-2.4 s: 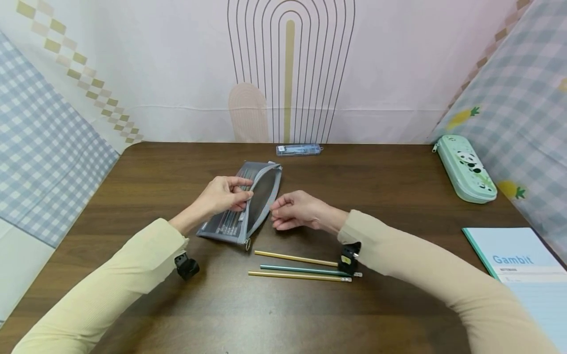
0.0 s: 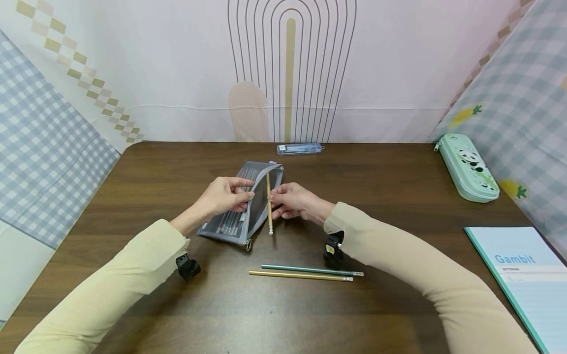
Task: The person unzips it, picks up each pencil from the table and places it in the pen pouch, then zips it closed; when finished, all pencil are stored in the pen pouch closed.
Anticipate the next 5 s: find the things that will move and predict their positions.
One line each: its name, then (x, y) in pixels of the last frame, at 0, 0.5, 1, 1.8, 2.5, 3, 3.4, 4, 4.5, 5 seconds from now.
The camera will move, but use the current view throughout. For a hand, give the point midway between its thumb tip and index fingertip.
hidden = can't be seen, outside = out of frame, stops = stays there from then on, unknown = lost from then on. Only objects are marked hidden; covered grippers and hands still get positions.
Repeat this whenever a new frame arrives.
teal pencil: (312, 270) (312, 270) (312, 270) (312, 270) (311, 269) (312, 267) (310, 252) (295, 218) (269, 205) (261, 203)
right hand: (270, 198) (265, 197) (277, 211) (309, 263) (310, 265) (312, 266) (312, 252) (293, 213) (270, 198) (265, 195)

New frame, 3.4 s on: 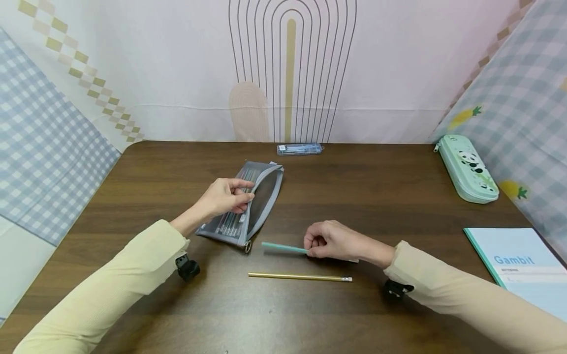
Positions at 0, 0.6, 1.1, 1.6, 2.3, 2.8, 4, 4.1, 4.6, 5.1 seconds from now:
teal pencil: (309, 252) (294, 218) (269, 205) (261, 203) hidden hidden hidden hidden hidden hidden
gold pencil: (299, 277) (299, 277) (299, 277) (299, 277) (299, 277) (299, 277) (299, 276) (298, 276) (295, 254) (277, 215)
right hand: (311, 252) (293, 213) (270, 198) (265, 195) (281, 218) (298, 257) (302, 276) (303, 275) (300, 255) (278, 212)

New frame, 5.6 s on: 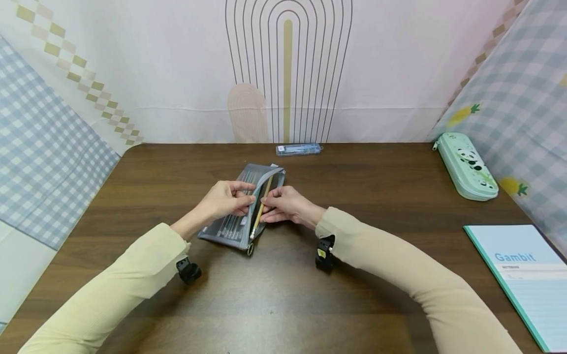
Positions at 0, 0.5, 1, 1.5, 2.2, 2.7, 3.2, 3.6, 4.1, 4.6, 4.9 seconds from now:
gray mesh pen pouch: (245, 207) (246, 207) (252, 207) (268, 205) (279, 202) (293, 201) (303, 194) (309, 191) (314, 190) (313, 189) (308, 187)
left hand: (257, 193) (257, 193) (258, 193) (266, 194) (247, 200) (248, 208) (262, 199) (267, 196) (272, 195) (272, 193) (265, 193)
right hand: (265, 201) (276, 198) (304, 178) (308, 185) (325, 191) (341, 196) (355, 189) (308, 210) (274, 221) (291, 211) (320, 204)

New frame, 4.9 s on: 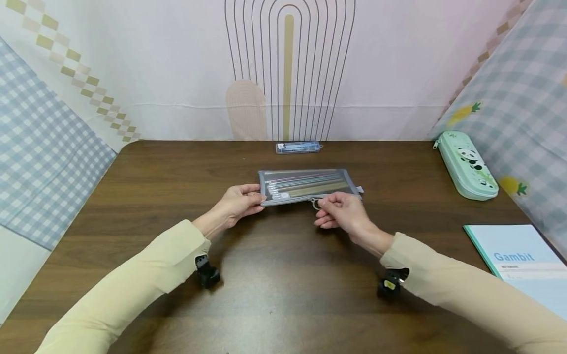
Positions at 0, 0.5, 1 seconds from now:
right hand: (320, 204) (357, 199) (364, 198)

